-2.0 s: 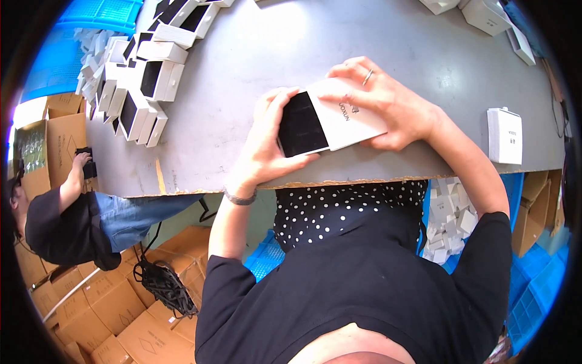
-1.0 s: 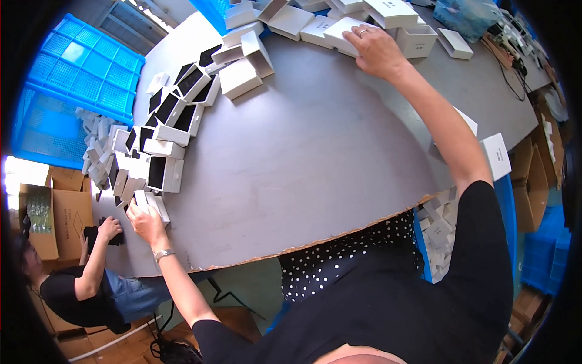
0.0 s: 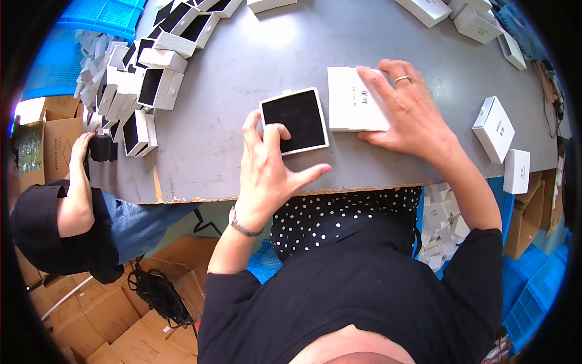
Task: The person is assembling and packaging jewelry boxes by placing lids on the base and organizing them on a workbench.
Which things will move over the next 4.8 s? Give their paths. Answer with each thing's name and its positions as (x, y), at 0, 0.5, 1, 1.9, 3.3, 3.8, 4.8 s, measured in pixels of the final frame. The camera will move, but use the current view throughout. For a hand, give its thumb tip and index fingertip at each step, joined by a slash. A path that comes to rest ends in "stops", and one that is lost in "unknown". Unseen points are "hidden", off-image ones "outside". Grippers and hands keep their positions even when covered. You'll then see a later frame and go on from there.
black-lined box tray: (294, 121) (329, 123) (337, 120) hidden hidden hidden hidden
white box sleeve with logo: (358, 99) (412, 118) (391, 119) (448, 89) (506, 157) stops
black-lined box tray: hidden hidden hidden hidden (311, 115) (306, 126) (318, 120)
white box sleeve with logo: outside outside outside outside outside outside (396, 73)
left hand: (313, 163)/(281, 135) (325, 163)/(310, 100) (334, 156)/(318, 86) (238, 59)/(198, 28) (321, 153)/(286, 100) (327, 160)/(295, 99) (318, 155)/(296, 107)
right hand: (374, 126)/(361, 68) (410, 150)/(419, 87) (390, 144)/(385, 85) (435, 124)/(444, 74) (326, 13)/outside outside/(380, 3) (413, 107)/(401, 77)

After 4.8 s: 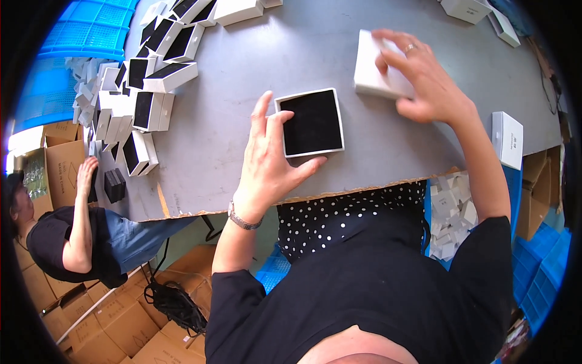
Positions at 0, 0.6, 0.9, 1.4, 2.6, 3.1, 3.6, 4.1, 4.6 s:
white box sleeve with logo: (382, 66) (376, 119) (373, 119) (340, 119) (506, 160) stops
black-lined box tray: (171, 76) (171, 76) (171, 76) (171, 76) (290, 109) (313, 116) (326, 131) (329, 128) hidden
white box sleeve with logo: hidden hidden hidden hidden (410, 94) (398, 129) (368, 124) (362, 121) (338, 124)
left hand: (314, 158)/(286, 112) (327, 156)/(300, 94) (325, 154)/(297, 95) (342, 122)/(290, 66) (299, 141)/(272, 116) (328, 170)/(304, 153) (321, 158)/(310, 92) (327, 155)/(320, 90) (326, 93)/(298, 55)
right hand: (406, 97)/(389, 69) (384, 145)/(379, 123) (384, 141)/(375, 119) (345, 147)/(327, 116) (409, 98)/(376, 51) (394, 148)/(392, 85) (373, 139)/(339, 84) (370, 134)/(336, 79) (342, 144)/(310, 90)

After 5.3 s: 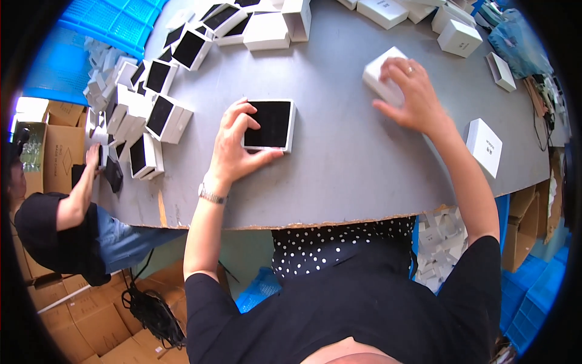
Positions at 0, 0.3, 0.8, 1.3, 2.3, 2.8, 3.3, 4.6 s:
black-lined box tray: (268, 126) (280, 139) (331, 162) hidden hidden hidden hidden hidden
white box sleeve with logo: (387, 76) (383, 110) (367, 150) (338, 166) (452, 140) stops
black-lined box tray: (164, 117) (164, 117) (164, 117) (164, 117) (247, 138) (316, 167) (324, 169) (305, 176)
white box sleeve with logo: hidden hidden hidden hidden (366, 133) (380, 166) (368, 166) (331, 171)
left hand: (278, 146)/(254, 126) (296, 168)/(274, 138) (322, 185)/(322, 152) (351, 175)/(314, 101) (255, 175)/(244, 172) (315, 195)/(301, 189) (329, 199)/(317, 178) (265, 127)/(279, 94)
right hand: (383, 97)/(392, 73) (387, 136)/(385, 110) (376, 168)/(363, 146) (342, 183)/(329, 154) (356, 119)/(346, 88) (377, 189)/(377, 128) (372, 185)/(351, 139) (339, 191)/(304, 142)

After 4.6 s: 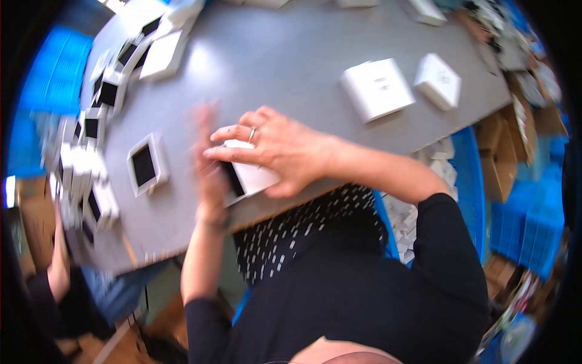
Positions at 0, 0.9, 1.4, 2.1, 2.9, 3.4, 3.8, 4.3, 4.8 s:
white box sleeve with logo: (252, 167) (452, 144) hidden hidden hidden hidden hidden hidden hidden
black-lined box tray: (147, 165) (148, 170) (204, 157) (218, 148) hidden hidden hidden hidden hidden
white box sleeve with logo: hidden hidden outside (277, 113) (347, 82) (389, 68) stops
black-lined box tray: (98, 206) (98, 206) (98, 206) (98, 206) (98, 206) (100, 211) (131, 202) (173, 173) (209, 165)
white box sleeve with logo: hidden (162, 62) (162, 62) (162, 62) (162, 62) (162, 62) (166, 65) (202, 114) (228, 136)
left hand: (175, 148)/(187, 111) (168, 177)/(139, 159) (233, 179)/(196, 143) (249, 167)/(217, 135) (246, 182)/(192, 136) (112, 215)/(89, 223) (161, 208)/(126, 207) (207, 193)/(158, 171) (241, 191)/(192, 145)
right hand: (270, 184)/(214, 149) (436, 119)/(463, 108) outside (287, 138)/(240, 100) (258, 187)/(206, 165) (273, 93)/(250, 61) (183, 75)/(169, 60) (242, 121)/(217, 110) (266, 158)/(237, 145)

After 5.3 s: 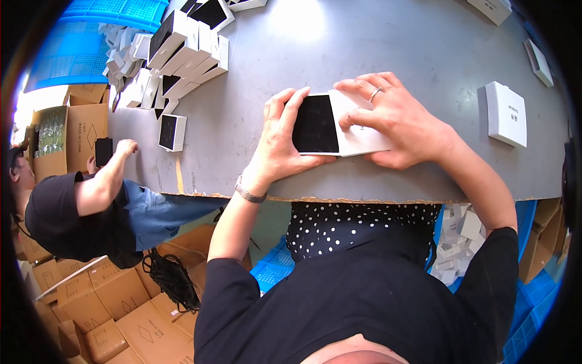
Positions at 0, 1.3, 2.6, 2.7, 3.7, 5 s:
white box sleeve with logo: (360, 122) (523, 139) stops
black-lined box tray: (167, 39) (305, 110) (321, 119) (319, 119) (330, 121) hidden
white box sleeve with logo: hidden outside (379, 104) (377, 104) (379, 117) (339, 119)
left hand: (329, 156)/(306, 87) (308, 148)/(303, 122) (335, 148)/(316, 118) (334, 147)/(315, 119) (343, 144)/(322, 120) (346, 131)/(308, 65)
right hand: (374, 144)/(347, 123) (395, 2)/outside (392, 126)/(367, 67) (389, 127)/(366, 70) (391, 140)/(363, 84) (351, 140)/(329, 87)

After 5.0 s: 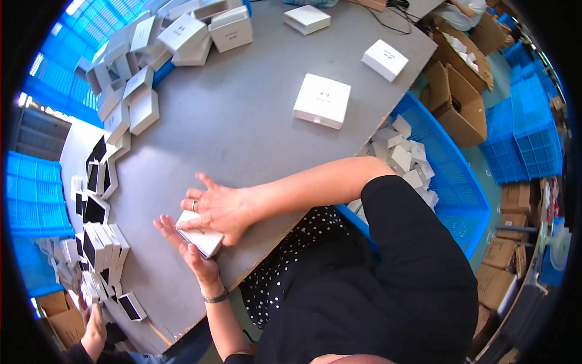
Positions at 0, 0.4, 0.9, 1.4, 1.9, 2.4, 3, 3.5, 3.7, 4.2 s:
white box sleeve with logo: (385, 60) (408, 66) hidden hidden hidden hidden hidden hidden hidden hidden
white box sleeve with logo: (200, 232) (355, 52) (355, 93) stops
black-lined box tray: (93, 246) (93, 246) (93, 246) (97, 252) (103, 254) (155, 217) (193, 214) (186, 216) (198, 217) (183, 216)
black-lined box tray: hidden hidden hidden hidden (116, 243) (132, 205) stops
white box sleeve with logo: hidden hidden hidden hidden hidden hidden (196, 138) (205, 179) (213, 185) (210, 189)
white box sleeve with logo: hidden hidden hidden (139, 44) (165, 39) (161, 86) (179, 74) (179, 74) (179, 74) hidden
left hand: (198, 242)/(159, 216) (195, 231)/(167, 212) (209, 218)/(184, 205) (124, 249)/(98, 258) (121, 252)/(107, 262) (181, 229)/(158, 227) (227, 219)/(191, 217) (211, 230)/(183, 220) (222, 234)/(195, 218) (210, 222)/(165, 196)
right hand: (221, 235)/(181, 217) (341, 73)/(352, 43) (372, 104)/(377, 74) (243, 49)/(234, 30) (153, 41)/(149, 23) (192, 94)/(168, 84) (214, 143)/(201, 120) (227, 196)/(191, 175) (236, 198)/(197, 183) (232, 202)/(195, 191)

